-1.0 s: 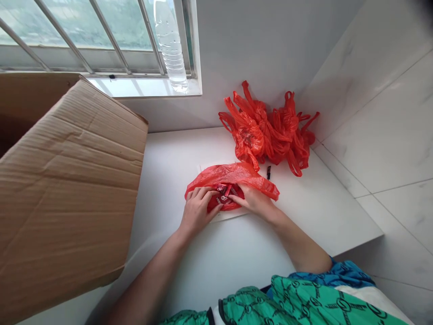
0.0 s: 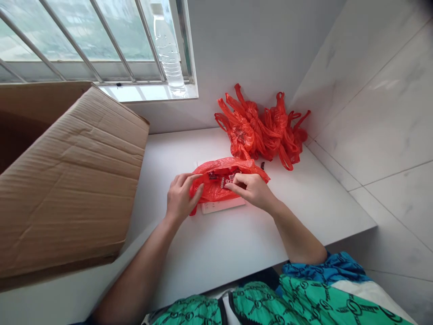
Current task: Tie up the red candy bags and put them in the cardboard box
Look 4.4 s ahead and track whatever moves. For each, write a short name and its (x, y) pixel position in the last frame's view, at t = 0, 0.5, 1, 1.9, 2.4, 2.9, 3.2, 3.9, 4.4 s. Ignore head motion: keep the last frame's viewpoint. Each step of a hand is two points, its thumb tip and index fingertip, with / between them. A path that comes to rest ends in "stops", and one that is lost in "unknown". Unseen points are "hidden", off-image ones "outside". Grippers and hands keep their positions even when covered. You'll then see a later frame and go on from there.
red plastic candy bag: (223, 181) (222, 182) (222, 169) (220, 180) (214, 187) (212, 185) (213, 188) (215, 195) (214, 193)
left hand: (202, 188)/(201, 177) (191, 202)/(186, 205) (162, 107)/(159, 94) (218, 168)/(207, 141) unknown
right hand: (229, 185)/(241, 193) (260, 175)/(262, 172) (275, 93)/(266, 96) (219, 133)/(204, 139) (218, 160)/(216, 161) (246, 190)/(256, 201) (251, 194)/(251, 175) (214, 195)/(213, 171) (214, 195)/(213, 173)

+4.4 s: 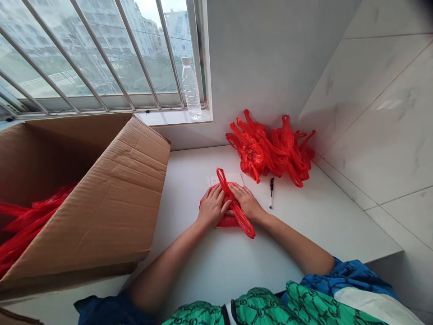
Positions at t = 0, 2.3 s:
red plastic candy bag: (228, 206) (51, 180)
left hand: (230, 200)/(229, 191) (43, 162)/(43, 165)

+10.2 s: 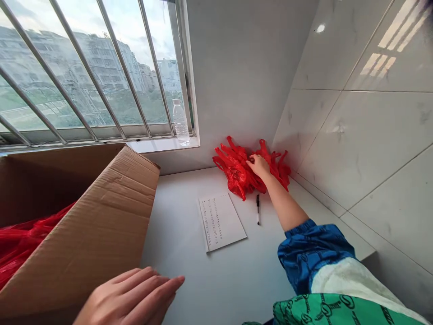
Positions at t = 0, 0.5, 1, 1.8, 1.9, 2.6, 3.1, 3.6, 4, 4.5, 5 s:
red plastic candy bag: (256, 169) (250, 158) (213, 216) (212, 224) (212, 226) (217, 222) (218, 227) (217, 222) (210, 218) (215, 224) (215, 227)
right hand: (248, 159)/(249, 160) (260, 150)/(257, 150) (227, 212)/(231, 214) (229, 217)/(234, 220) (222, 219)/(224, 220) (221, 215)/(220, 205) (221, 218)/(216, 212) (225, 212)/(223, 209) (239, 204)/(237, 200) (230, 213)/(223, 212) (222, 229)/(221, 229)

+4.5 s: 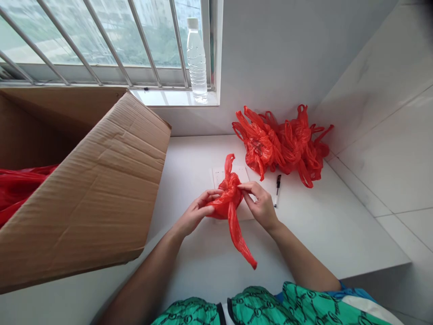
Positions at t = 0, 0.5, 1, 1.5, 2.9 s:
red plastic candy bag: (226, 199) (224, 200) (224, 207) (222, 206) (235, 186)
left hand: (216, 206)/(223, 195) (223, 205)/(219, 206) (224, 206)/(224, 198) (206, 191)/(209, 189) (210, 164)/(211, 163)
right hand: (246, 191)/(238, 188) (232, 204)/(232, 204) (232, 202)/(228, 186) (237, 194)/(238, 194) (269, 174)/(266, 175)

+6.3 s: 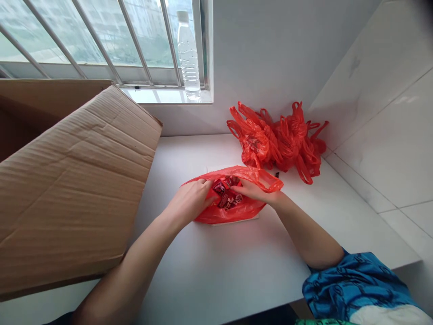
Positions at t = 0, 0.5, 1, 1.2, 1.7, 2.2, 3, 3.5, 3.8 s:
left hand: (215, 194)/(214, 184) (221, 179)/(224, 174) (218, 178)/(221, 178) (219, 178)/(221, 176) (218, 182)/(227, 177) (220, 177)/(215, 186) (209, 175)/(208, 178) (190, 213)/(193, 221) (196, 172)/(201, 172)

